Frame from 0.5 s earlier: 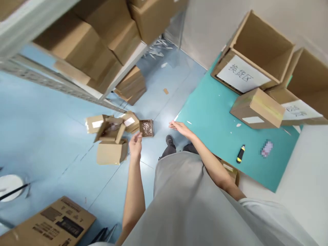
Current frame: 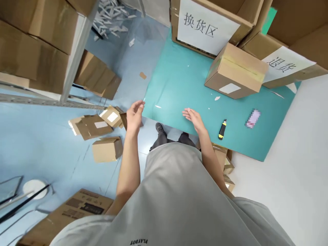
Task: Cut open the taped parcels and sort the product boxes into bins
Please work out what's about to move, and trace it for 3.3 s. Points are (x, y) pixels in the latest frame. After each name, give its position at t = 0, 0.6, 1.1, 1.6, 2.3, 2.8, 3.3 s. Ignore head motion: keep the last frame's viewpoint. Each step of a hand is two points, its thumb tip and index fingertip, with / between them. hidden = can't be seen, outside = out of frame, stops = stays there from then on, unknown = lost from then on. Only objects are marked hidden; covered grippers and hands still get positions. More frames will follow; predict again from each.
left hand: (143, 105)/(142, 102) (176, 103)/(170, 101) (207, 96)/(199, 93) (230, 121)/(225, 117) (215, 173)/(213, 169) (220, 185)/(219, 178) (220, 185)/(218, 173)
right hand: (187, 107)/(182, 110) (211, 111)/(205, 112) (232, 105)/(226, 107) (236, 135)/(233, 135) (191, 191)/(188, 188) (212, 199)/(209, 194) (215, 190)/(213, 186)

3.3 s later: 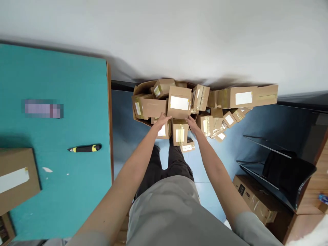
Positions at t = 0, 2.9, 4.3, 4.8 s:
taped parcel with side label: (179, 103) (66, 223) stops
taped parcel with white top label: (180, 133) (135, 146) (58, 194) (58, 194)
left hand: (174, 114)/(166, 111) (134, 174)/(113, 160) (145, 118)/(143, 115) unknown

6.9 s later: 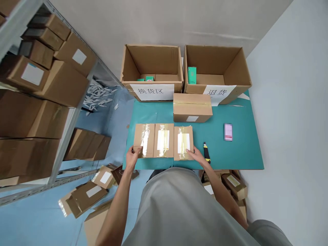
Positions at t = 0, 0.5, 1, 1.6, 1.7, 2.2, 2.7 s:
long taped cardboard parcel: (192, 108) (192, 108) (192, 108) (200, 109) (199, 110) (207, 115) (178, 153)
taped parcel with side label: (144, 140) (122, 120) (137, 110) stops
taped parcel with white top label: (163, 140) (142, 120) (156, 110) stops
taped parcel with white top label: (183, 143) (160, 121) (174, 112) stops
left hand: (141, 146)/(137, 145) (117, 127)/(118, 126) (135, 115)/(130, 113) (171, 127)/(172, 117) (177, 124)/(174, 114) (194, 121)/(187, 110) (159, 151)/(153, 144)
right hand: (186, 150)/(186, 144) (163, 125)/(166, 123) (189, 118)/(193, 118) (212, 110)/(217, 108) (211, 110)/(216, 108) (231, 117)/(233, 112) (197, 153)/(200, 145)

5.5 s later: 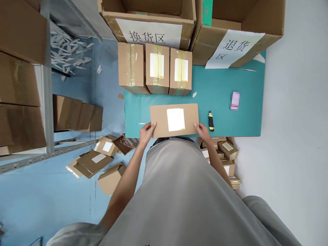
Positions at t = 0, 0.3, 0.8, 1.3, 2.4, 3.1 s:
long taped cardboard parcel: (175, 120) (175, 121) (174, 121) (173, 125) (173, 114) (192, 115)
left hand: (155, 123)/(156, 125) (155, 135)/(156, 132) (148, 123)/(148, 121) (148, 127)/(147, 125) (155, 118)/(153, 116) (208, 135)/(204, 122)
right hand: (195, 123)/(193, 124) (197, 132)/(195, 128) (199, 125)/(198, 121) (197, 129)/(196, 126) (197, 115)/(193, 117) (212, 120)/(203, 122)

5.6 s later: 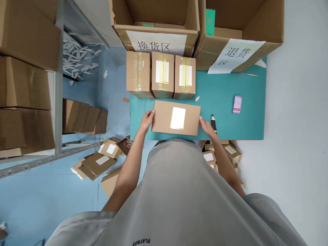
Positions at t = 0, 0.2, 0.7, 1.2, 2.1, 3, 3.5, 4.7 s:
long taped cardboard parcel: (176, 118) (177, 118) (179, 121) (178, 122) (178, 122) (183, 120) (185, 121) (180, 120)
taped parcel with side label: (138, 73) (138, 73) (138, 73) (138, 72) (171, 76) stops
taped parcel with white top label: (162, 74) (162, 74) (162, 74) (162, 74) (193, 75) stops
taped parcel with white top label: (185, 77) (185, 77) (185, 77) (185, 77) (214, 76) stops
black and yellow utility knife: (214, 124) (214, 124) (214, 124) (214, 124) (214, 124) (197, 115) (171, 123) (207, 123)
left hand: (156, 109)/(157, 111) (156, 104)/(156, 107) (162, 126)/(158, 121) (136, 83)/(127, 78) (165, 94)/(157, 89) (164, 126)/(163, 114) (163, 129)/(164, 116) (166, 123)/(162, 114)
right hand: (202, 112)/(196, 117) (203, 109)/(195, 111) (199, 125)/(199, 123) (188, 88)/(193, 86) (211, 101)/(215, 101) (194, 116)/(195, 115) (168, 124)/(171, 121) (211, 124)/(207, 122)

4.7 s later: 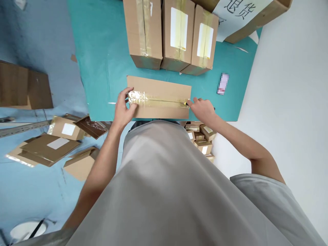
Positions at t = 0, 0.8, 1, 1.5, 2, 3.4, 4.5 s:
long taped cardboard parcel: (159, 98) (156, 101) (156, 102) (141, 100) (177, 104) (180, 102) (180, 102)
black and yellow utility knife: (191, 105) (197, 105) (199, 106) (184, 104) (207, 101) (161, 115) (158, 112)
left hand: (140, 102)/(134, 89) (141, 93)/(132, 87) (139, 93)/(131, 87) (104, 91)/(99, 88) (154, 96)/(152, 87) (158, 93)/(159, 85) (157, 93)/(159, 85)
right hand: (195, 106)/(191, 104) (200, 106)/(195, 104) (204, 108)/(198, 106) (176, 101)/(178, 106) (197, 103)/(200, 106) (163, 121)/(166, 110) (162, 128)/(165, 110)

